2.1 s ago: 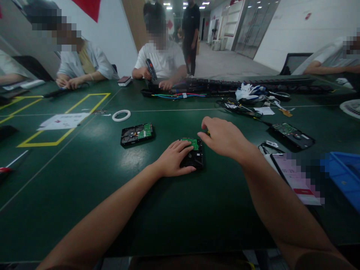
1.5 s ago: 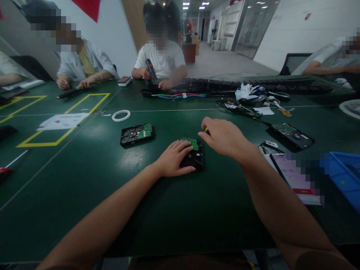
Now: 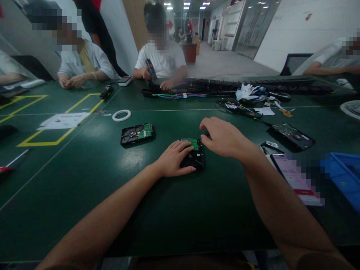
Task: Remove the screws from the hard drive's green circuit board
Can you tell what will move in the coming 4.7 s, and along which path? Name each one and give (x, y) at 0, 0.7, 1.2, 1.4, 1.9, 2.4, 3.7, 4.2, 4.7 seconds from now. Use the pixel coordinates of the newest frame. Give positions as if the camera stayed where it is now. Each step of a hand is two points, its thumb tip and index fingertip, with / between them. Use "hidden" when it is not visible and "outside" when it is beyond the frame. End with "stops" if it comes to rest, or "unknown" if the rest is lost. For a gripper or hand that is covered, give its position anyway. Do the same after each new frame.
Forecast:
yellow and black screwdriver: (205, 133) (204, 132) (205, 133) (206, 132) (204, 134) (204, 133) (221, 121) stops
right hand: (203, 134)/(201, 131) (202, 134)/(200, 128) (203, 135)/(202, 129) (201, 132)/(206, 129) (205, 136)/(199, 131) (205, 136)/(199, 131) (216, 116)/(217, 112) (217, 116)/(216, 114) (218, 119)/(217, 115)

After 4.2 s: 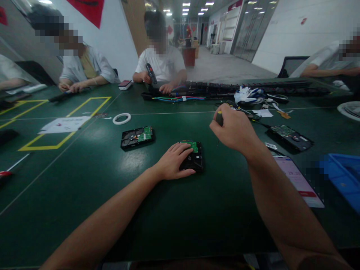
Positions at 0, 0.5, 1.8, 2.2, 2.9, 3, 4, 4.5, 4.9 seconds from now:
yellow and black screwdriver: (219, 124) (218, 124) (229, 150) (230, 154) (231, 161) (230, 162) (270, 187) (246, 163) (234, 158)
right hand: (215, 120)/(214, 117) (216, 122)/(215, 118) (216, 136)/(215, 138) unknown

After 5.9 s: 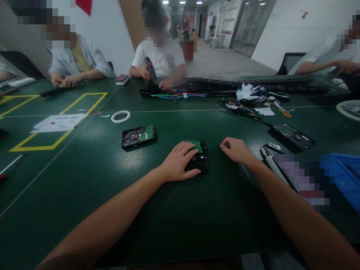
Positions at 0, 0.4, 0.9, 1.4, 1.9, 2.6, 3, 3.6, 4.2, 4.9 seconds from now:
yellow and black screwdriver: (237, 157) (226, 150) (221, 147) (220, 149) (219, 149) (218, 150) (219, 151) stops
tiny silver screw: (220, 146) (209, 142) (201, 138) (200, 141) (201, 141) hidden hidden hidden hidden hidden
right hand: (222, 145)/(222, 146) (211, 141)/(211, 141) (202, 138)/(202, 140) (201, 143)/(201, 144) (202, 142)/(202, 142) (202, 140)/(202, 141) (203, 143)/(202, 143) stops

